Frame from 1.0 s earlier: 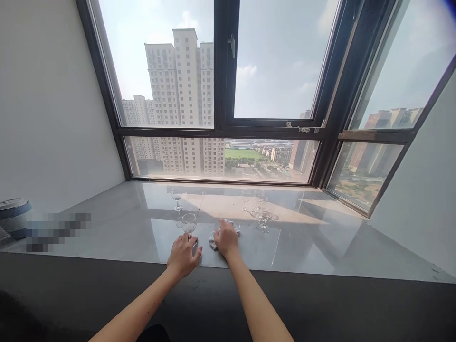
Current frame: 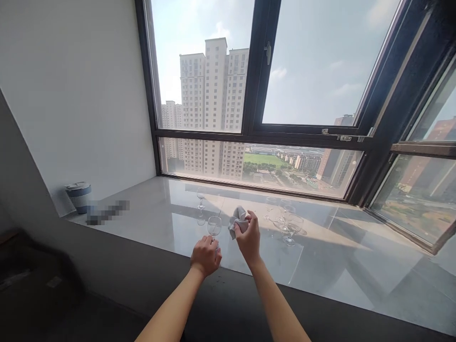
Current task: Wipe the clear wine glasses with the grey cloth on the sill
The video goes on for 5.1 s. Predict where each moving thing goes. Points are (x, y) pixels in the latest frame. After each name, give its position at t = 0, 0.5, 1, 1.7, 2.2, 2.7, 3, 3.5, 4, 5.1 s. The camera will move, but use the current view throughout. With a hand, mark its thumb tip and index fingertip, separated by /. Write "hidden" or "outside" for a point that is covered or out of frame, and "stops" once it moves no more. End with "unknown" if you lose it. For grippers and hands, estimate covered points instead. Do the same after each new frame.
grey cloth: (239, 221) (212, 225) (211, 230) (210, 229) (213, 222) (220, 229) (225, 243) stops
clear wine glass: (214, 228) (213, 232) (212, 236) (212, 234) (214, 231) (216, 229) (216, 230) (215, 228) (219, 224) (272, 221)
left hand: (218, 250)/(218, 248) (218, 252)/(217, 250) (218, 253)/(220, 244) (218, 251)/(218, 249) (216, 249)/(216, 252) (217, 249)/(216, 252) (216, 248)/(216, 252) (216, 248)/(218, 245) (216, 249)/(220, 239) (218, 250)/(220, 238)
right hand: (239, 223)/(248, 211) (214, 224)/(211, 211) (207, 222)/(209, 204) (206, 220)/(205, 211) (219, 207)/(217, 202) (230, 214)/(226, 216) (232, 216)/(232, 216) (230, 225)/(231, 221) (214, 226)/(227, 211) (269, 214)/(274, 201)

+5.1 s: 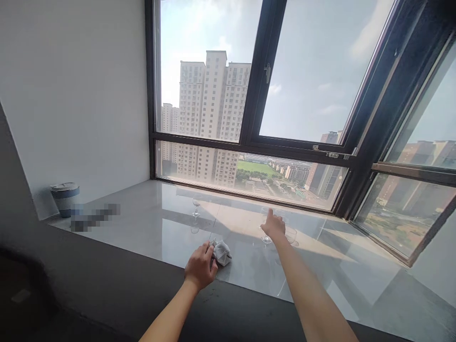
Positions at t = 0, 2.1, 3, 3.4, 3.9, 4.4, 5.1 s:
clear wine glass: (196, 205) (196, 205) (196, 205) (196, 205) (196, 205) (198, 205) (202, 219)
left hand: (213, 261)/(215, 248) (213, 261)/(216, 252) (214, 262)/(215, 253) (215, 262)/(220, 251) (195, 228)/(197, 226) (202, 212)/(199, 208) unknown

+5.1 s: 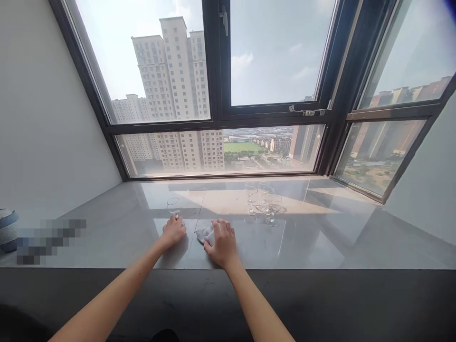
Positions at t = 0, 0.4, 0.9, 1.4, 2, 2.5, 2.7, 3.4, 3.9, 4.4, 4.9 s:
grey cloth: (207, 236) (211, 236) (213, 233) (180, 214) (166, 227) hidden hidden hidden hidden (178, 228) (193, 218)
clear wine glass: (181, 213) (184, 225) (185, 231) (183, 228) (174, 234) hidden hidden hidden hidden (182, 233) (183, 231)
right hand: (208, 241)/(212, 223) (223, 236)/(220, 220) (217, 237)/(219, 220) (194, 217)/(185, 196) (165, 233)/(164, 203) (167, 228)/(169, 202) (169, 225)/(171, 205) (169, 225)/(172, 209) (172, 224)/(173, 211) (174, 219)/(177, 207) (194, 208)/(198, 198)

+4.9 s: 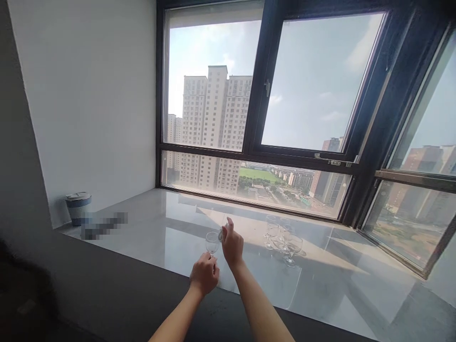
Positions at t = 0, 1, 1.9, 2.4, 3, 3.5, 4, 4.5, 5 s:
grey cloth: (222, 235) (208, 259) (222, 269) (222, 269) (227, 262) (227, 262) (229, 263) (245, 272) (288, 286)
clear wine glass: (212, 244) (189, 241) (211, 238) (226, 228) (274, 236) (276, 235) (275, 241) stops
left hand: (214, 264)/(217, 264) (203, 248)/(205, 246) (210, 254)/(213, 247) (212, 257)/(218, 240) (214, 257)/(218, 245) (215, 256)/(216, 247) (218, 258)/(219, 260) (216, 255)/(218, 252) (231, 255)/(233, 253)
right hand: (225, 226)/(228, 218) (217, 243)/(219, 237) (209, 241)/(220, 224) (223, 230)/(235, 218) (269, 236)/(281, 226) (275, 239)/(284, 227) (249, 247)/(252, 232) (254, 277)/(245, 256) (293, 288)/(290, 273)

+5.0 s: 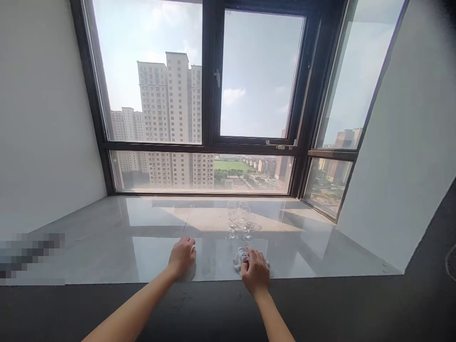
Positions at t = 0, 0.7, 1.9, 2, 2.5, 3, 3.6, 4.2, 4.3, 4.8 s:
clear wine glass: (234, 220) (234, 220) (234, 220) (234, 220) (234, 220) (234, 220) (233, 216) (163, 215) (160, 221) (154, 222)
clear wine glass: (232, 226) (233, 220) (162, 211) stops
left hand: (193, 248)/(195, 246) (231, 232)/(229, 235) (167, 222)/(162, 221) (165, 223)/(161, 223) (191, 232)/(193, 231) (223, 230)/(222, 219) (233, 227)/(232, 227) (174, 233)/(172, 234) (164, 234)/(162, 236) (159, 232)/(151, 230)
right hand: (247, 261)/(245, 249) (247, 251)/(248, 245) stops

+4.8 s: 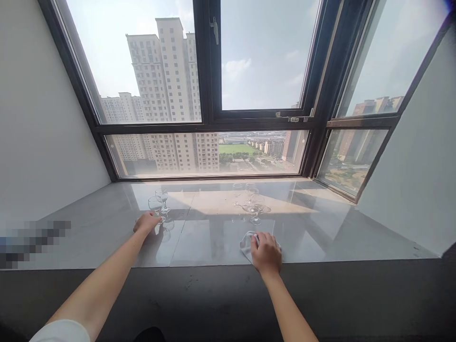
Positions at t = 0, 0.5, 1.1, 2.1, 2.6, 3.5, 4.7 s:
clear wine glass: (255, 210) (255, 210) (254, 205) (149, 220) (153, 218) (152, 212) (152, 212)
left hand: (162, 218)/(154, 216) (200, 224)/(198, 227) (260, 216)/(258, 214) (156, 223)/(157, 227) (158, 224)/(153, 221) (157, 224)/(158, 220) (155, 223)/(157, 219)

